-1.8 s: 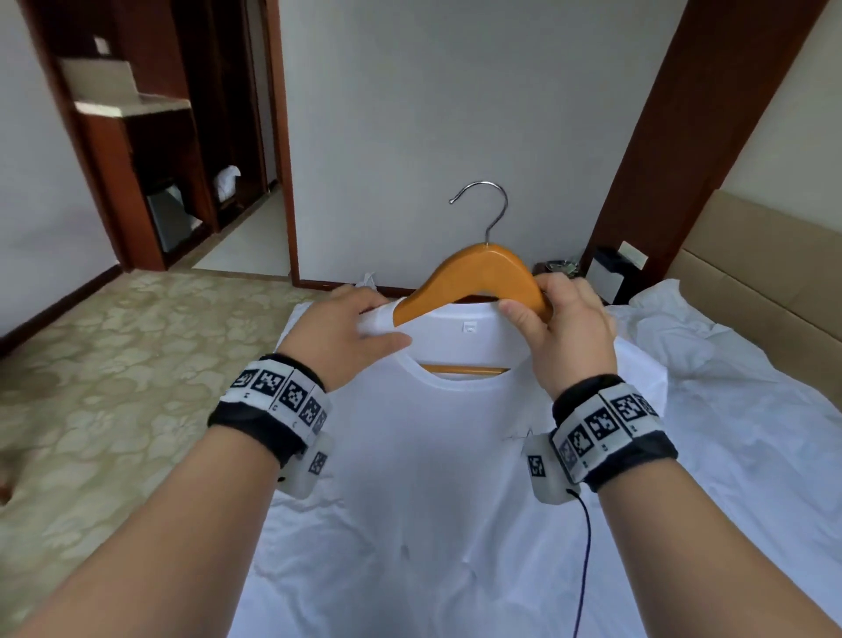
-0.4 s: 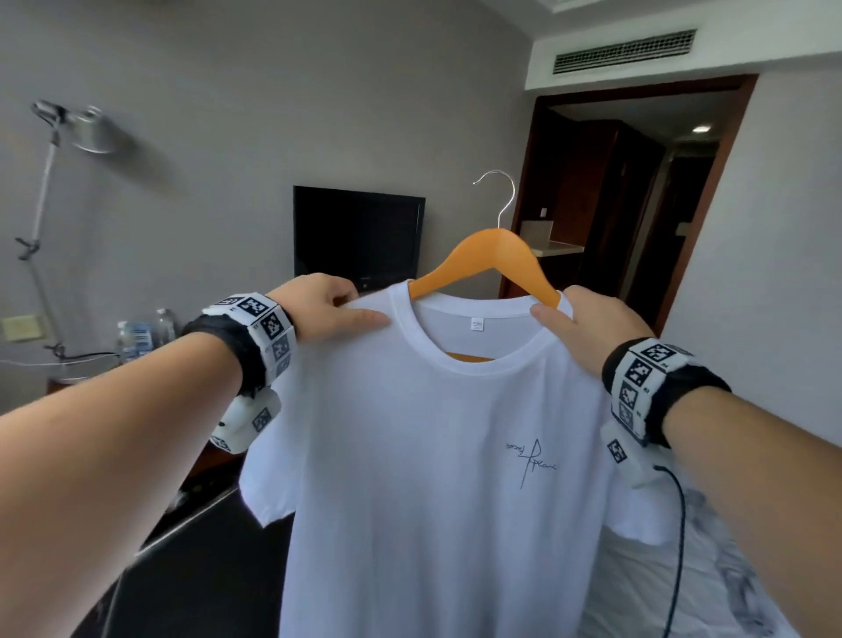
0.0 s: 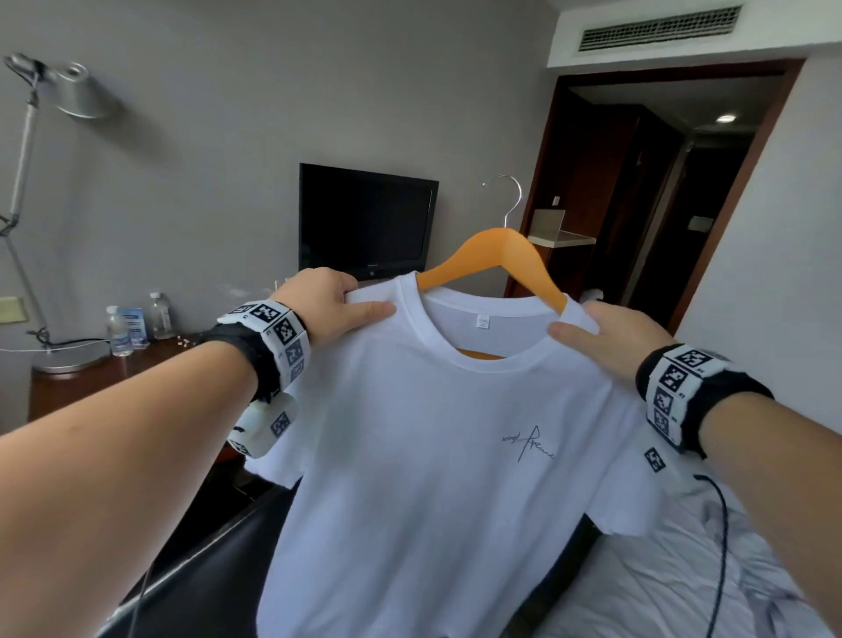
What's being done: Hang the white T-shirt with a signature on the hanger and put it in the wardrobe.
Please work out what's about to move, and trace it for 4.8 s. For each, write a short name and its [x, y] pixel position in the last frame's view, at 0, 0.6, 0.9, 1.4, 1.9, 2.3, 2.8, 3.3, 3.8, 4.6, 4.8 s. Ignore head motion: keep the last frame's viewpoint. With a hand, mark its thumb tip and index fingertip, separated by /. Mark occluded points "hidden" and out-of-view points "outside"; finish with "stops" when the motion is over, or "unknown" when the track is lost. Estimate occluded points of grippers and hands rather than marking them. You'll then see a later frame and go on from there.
white T-shirt with signature: [441, 454] [465, 393] [433, 375] [402, 377] [449, 384] [517, 368] [534, 326] [563, 302] [577, 291] [573, 268] [577, 272]
wooden hanger: [497, 253] [485, 257] [457, 254] [422, 283] [472, 299] [535, 296] [562, 281] [576, 266] [587, 258] [588, 242] [593, 249]
left hand: [395, 305]/[352, 319] [415, 295]/[381, 310] [392, 286]/[360, 300] [367, 308]/[346, 320] [419, 321]/[401, 326] [489, 312]/[473, 315] [520, 293]/[508, 294] [564, 273]/[555, 277] [576, 262]/[575, 252] [578, 246]/[580, 240] [583, 253]/[585, 247]
right hand: [550, 325]/[577, 339] [562, 312]/[575, 326] [526, 305]/[544, 320] [481, 319]/[503, 339] [517, 330]/[542, 342] [570, 323]/[586, 338] [573, 296]/[577, 299] [587, 276]/[589, 277] [596, 266]/[598, 263] [596, 249]/[599, 241] [599, 256]/[603, 248]

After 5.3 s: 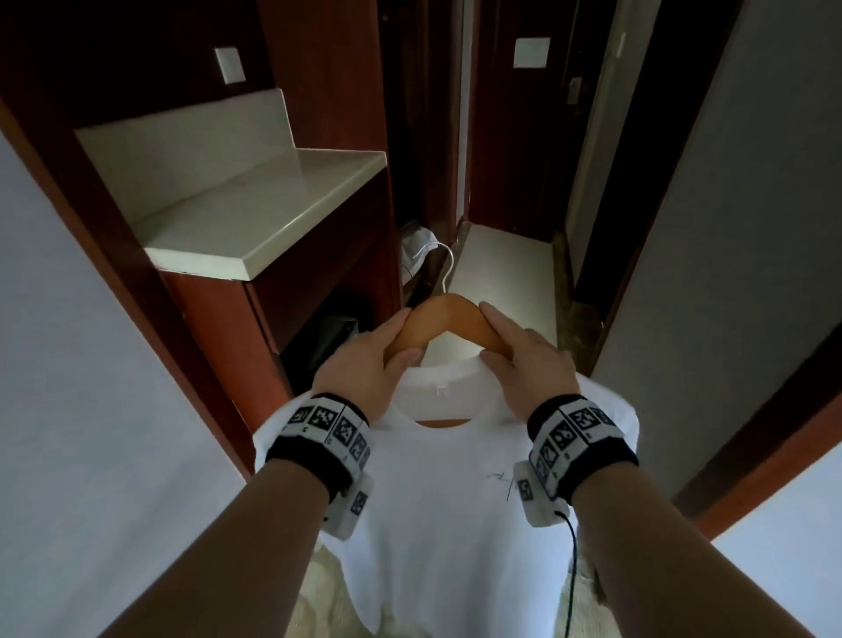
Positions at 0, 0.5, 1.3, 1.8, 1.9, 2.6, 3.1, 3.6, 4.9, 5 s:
white T-shirt with signature: [445, 497] [449, 382] [470, 265] [478, 211] [473, 206] [451, 156] [425, 120] [405, 97] [392, 91] [390, 92]
wooden hanger: [447, 314] [447, 259] [469, 172] [473, 130] [469, 127] [446, 89] [418, 59] [394, 34] [372, 33] [371, 34]
left hand: [415, 347]/[406, 306] [425, 286]/[419, 262] [455, 193]/[453, 177] [460, 149]/[458, 136] [457, 146]/[455, 134] [437, 103]/[434, 91] [410, 71]/[404, 58] [390, 43]/[381, 32] [372, 47]/[368, 45] [370, 46]/[363, 44]
right hand: [488, 343]/[489, 298] [477, 283]/[475, 252] [490, 193]/[489, 172] [490, 149]/[487, 129] [485, 147]/[481, 125] [459, 102]/[456, 84] [428, 71]/[424, 54] [403, 46]/[399, 28] [375, 44]/[369, 25] [374, 45]/[369, 26]

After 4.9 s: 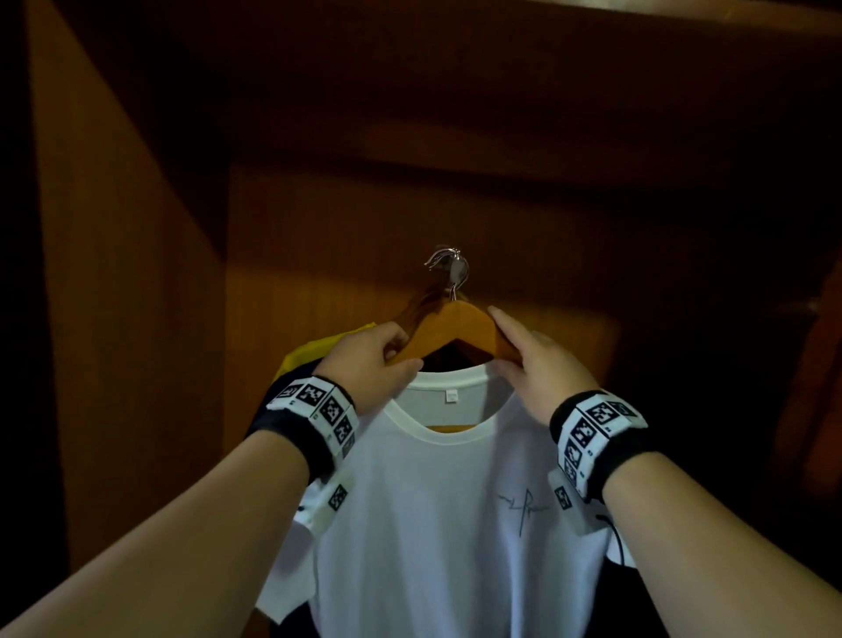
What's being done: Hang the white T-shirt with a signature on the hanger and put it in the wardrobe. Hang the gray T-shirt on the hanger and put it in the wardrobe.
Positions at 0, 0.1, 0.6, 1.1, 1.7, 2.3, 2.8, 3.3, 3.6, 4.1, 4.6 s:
white T-shirt with signature: [447, 513] [442, 513] [430, 512] [424, 530] [418, 545] [399, 533] [398, 531] [409, 548] [426, 553] stops
left hand: [421, 358]/[411, 348] [418, 354]/[409, 339] [401, 355]/[386, 328] [384, 370]/[357, 373] [325, 380]/[323, 360] [332, 383]/[322, 348] [334, 379]/[329, 343] [338, 399]/[326, 351] [322, 450]/[303, 392] [325, 566]/[288, 462] outside/[104, 562]
right hand: [496, 356]/[496, 303] [494, 357]/[495, 303] [504, 357]/[511, 324] [506, 367]/[509, 367] [530, 391]/[530, 374] [526, 418]/[530, 393] [534, 440]/[543, 412] [527, 462]/[558, 405] [518, 531]/[528, 464] [477, 570]/[510, 481] outside/[439, 506]

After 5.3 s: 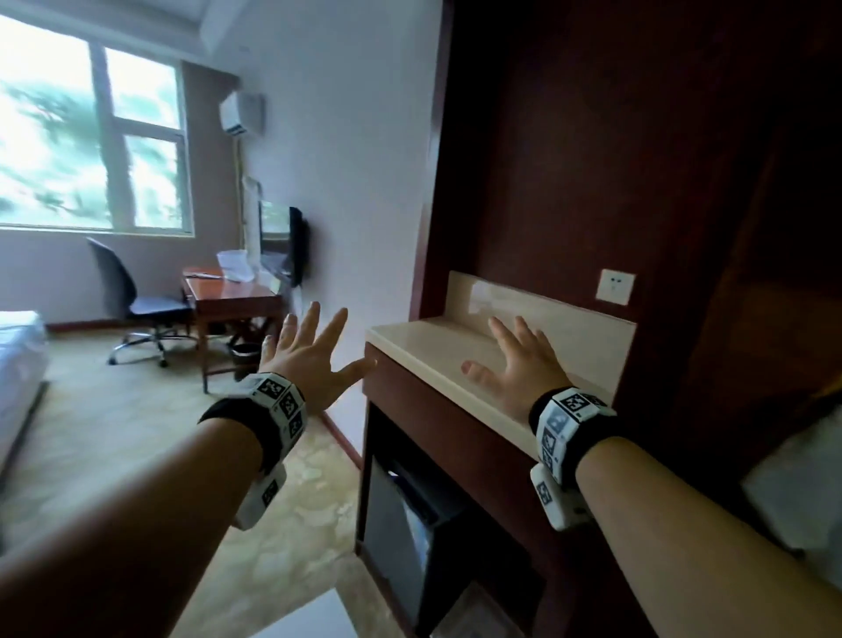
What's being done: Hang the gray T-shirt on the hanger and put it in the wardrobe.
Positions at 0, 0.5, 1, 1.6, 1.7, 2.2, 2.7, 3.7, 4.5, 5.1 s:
left hand: [374, 358]/[345, 307] [198, 366]/[167, 333] [159, 313]/[123, 296] [86, 287]/[48, 281] [77, 274]/[43, 267] [65, 269]/[36, 267] [8, 266]/outside outside outside outside
right hand: [467, 361]/[495, 318] [289, 352]/[314, 321] [230, 314]/[247, 295] [149, 286]/[169, 274] [145, 278]/[163, 265] [124, 275]/[139, 264] [70, 266]/[73, 255] outside/[3, 247] outside outside

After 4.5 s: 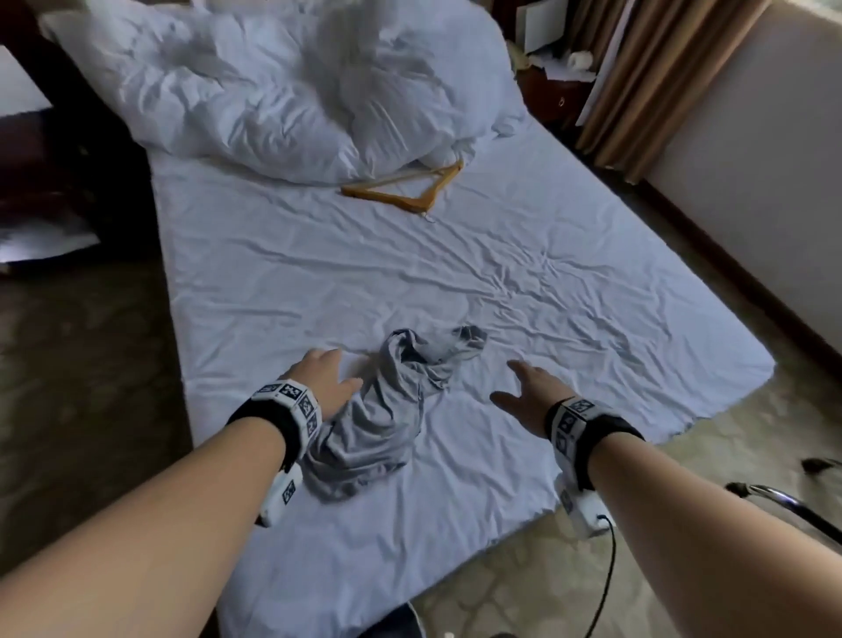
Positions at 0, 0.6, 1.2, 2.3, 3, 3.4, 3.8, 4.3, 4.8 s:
gray T-shirt: [388, 405] [394, 394] [393, 401] [384, 375] [412, 290] [408, 360] [422, 437] [292, 422] [227, 373]
left hand: [358, 377]/[335, 351] [370, 431]/[350, 424] [365, 434]/[361, 440] [345, 338]/[346, 353] [353, 191]/[358, 203] [356, 336]/[338, 360] [377, 405]/[357, 418] [250, 412]/[261, 413] [147, 284]/[165, 298]
right hand: [492, 392]/[510, 361] [433, 401]/[441, 401] [414, 408]/[423, 413] [421, 344]/[417, 350] [454, 258]/[453, 268] [470, 278]/[467, 297] [424, 350]/[423, 368] [260, 342]/[260, 341] [205, 410]/[222, 350]

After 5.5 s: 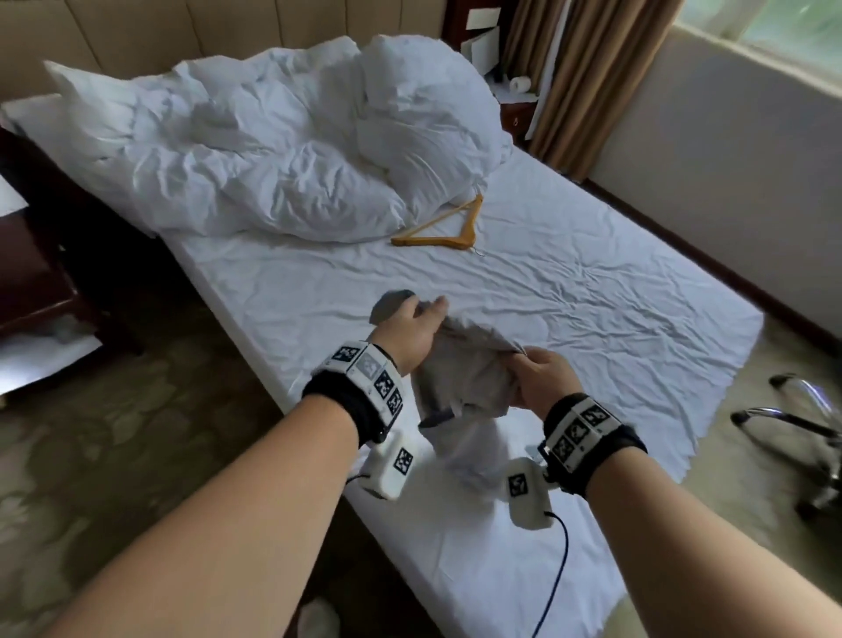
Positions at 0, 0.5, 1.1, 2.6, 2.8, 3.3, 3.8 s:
gray T-shirt: [460, 388] [406, 397] [314, 208] [292, 152] [289, 156] [310, 154] [350, 176]
left hand: [450, 287]/[428, 308] [401, 322]/[411, 309] [315, 120]/[317, 114] [296, 85]/[289, 96] [284, 107]/[284, 104] [310, 99]/[303, 99] [352, 128]/[342, 121]
right hand: [502, 359]/[499, 375] [386, 301]/[411, 317] [369, 169]/[363, 165] [355, 164]/[344, 161] [344, 143]/[340, 141] [374, 134]/[375, 141] [404, 158]/[412, 166]

